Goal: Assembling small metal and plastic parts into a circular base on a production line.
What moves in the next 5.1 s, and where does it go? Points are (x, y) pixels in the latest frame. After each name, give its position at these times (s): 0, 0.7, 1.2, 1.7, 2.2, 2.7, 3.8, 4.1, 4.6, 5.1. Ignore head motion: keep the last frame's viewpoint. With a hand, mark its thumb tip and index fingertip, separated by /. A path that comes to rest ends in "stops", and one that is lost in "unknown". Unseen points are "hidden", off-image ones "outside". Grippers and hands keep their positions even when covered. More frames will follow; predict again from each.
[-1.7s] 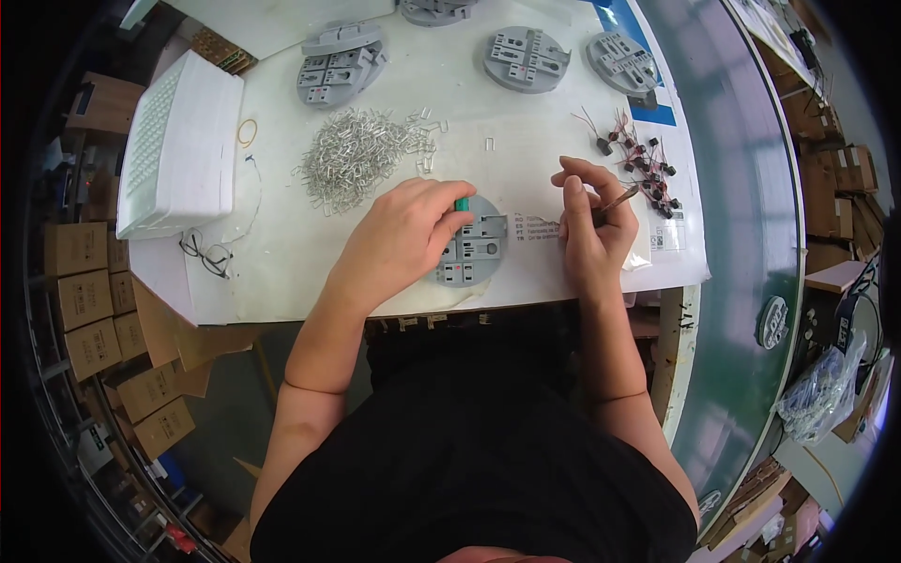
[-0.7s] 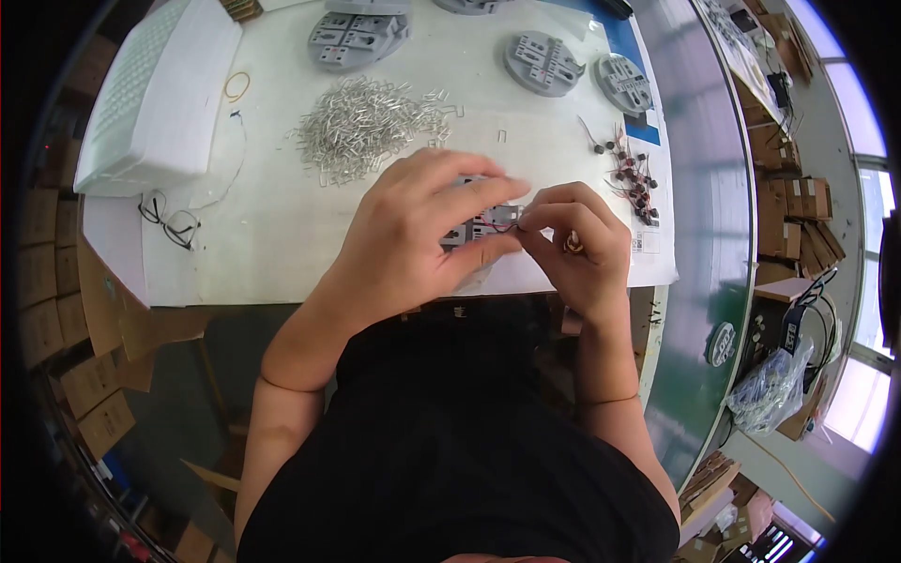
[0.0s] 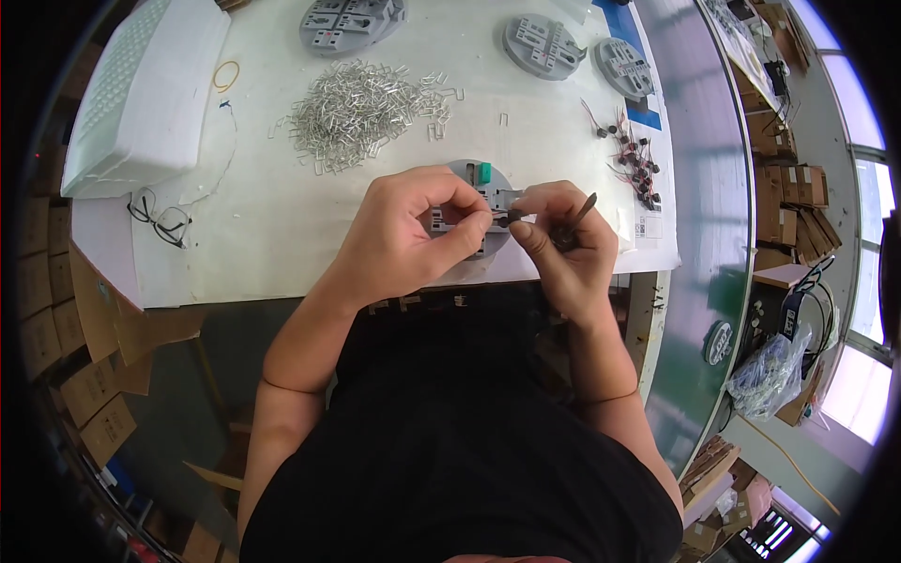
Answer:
metal tweezers: (574, 221) (497, 213) (514, 202) (571, 217) (593, 221) (484, 218) (480, 222) (484, 230) (481, 232) (481, 218)
small black component with red wires: (510, 217) (497, 223) (502, 220) (484, 214) (464, 208) (443, 202) (448, 211) stops
green terminal block: (481, 173) (483, 174) (483, 172) (484, 167) (491, 222) hidden hidden (514, 208) (512, 210) hidden
left hand: (481, 223)/(476, 214) (473, 239)/(464, 217) (479, 254)/(485, 217) (489, 251)/(493, 181) (468, 262)/(485, 196) (465, 270)/(452, 159) (475, 274)/(454, 170) (487, 270)/(449, 172) (490, 268)/(445, 176) (474, 271)/(451, 175)
right hand: (506, 225)/(520, 208) (508, 230)/(516, 218) (512, 223)/(523, 215) (547, 225)/(515, 225) (596, 168)/(575, 176) (499, 228)/(525, 234) (490, 226)/(518, 231) (498, 241)/(525, 255) (495, 244)/(521, 260) (495, 222)/(522, 224)

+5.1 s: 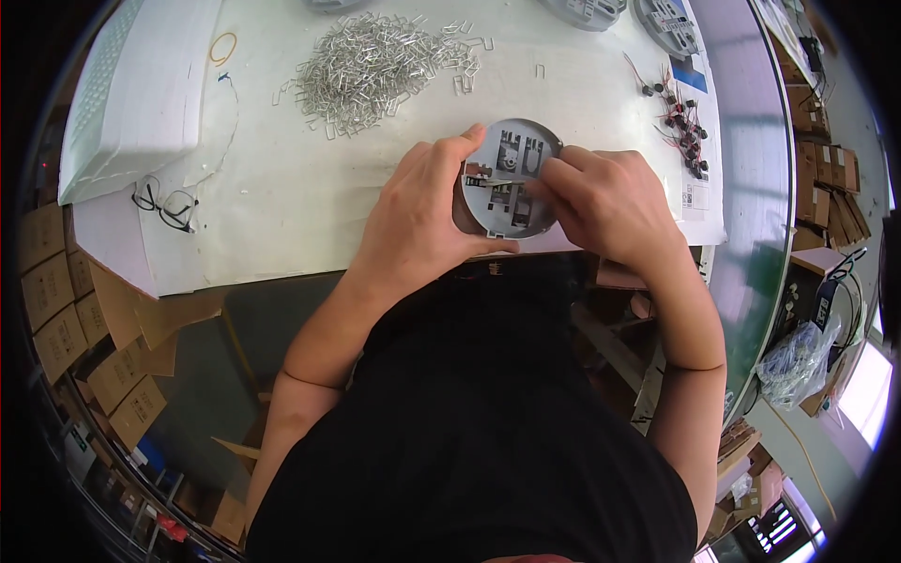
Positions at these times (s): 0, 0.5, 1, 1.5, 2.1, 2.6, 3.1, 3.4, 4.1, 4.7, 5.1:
gray circular plastic base: (512, 179) (518, 178) (515, 177) (515, 177) (518, 178) (516, 173) (496, 173) (759, 98) hidden hidden hidden
gray circular plastic base: (666, 24) (666, 24) (666, 24) (666, 24) (666, 24) (666, 24) (666, 24) (666, 24) (680, 18) (492, 167) (492, 157)
metal tweezers: (518, 183) (514, 188) (517, 189) (514, 186) (507, 184) (529, 181) (487, 284) hidden hidden (553, 57) (546, 72)
left hand: (510, 240)/(483, 135) (518, 247)/(484, 132) (520, 241)/(483, 133) (516, 240)/(486, 137) (513, 240)/(488, 135) (513, 235)/(484, 126) (443, 171)/(445, 134) (434, 171)/(436, 153) (450, 200)/(445, 160) (484, 229)/(478, 128) (487, 224)/(479, 127)
right hand: (533, 188)/(563, 190) (535, 203)/(559, 206) (537, 201)/(559, 201) (547, 209)/(560, 210) (565, 205)/(567, 203) (549, 196)/(571, 195) (510, 235)/(513, 194) (769, 110)/(783, 101) (694, 42)/(694, 60) (553, 79)/(553, 71) (530, 116)/(539, 107)

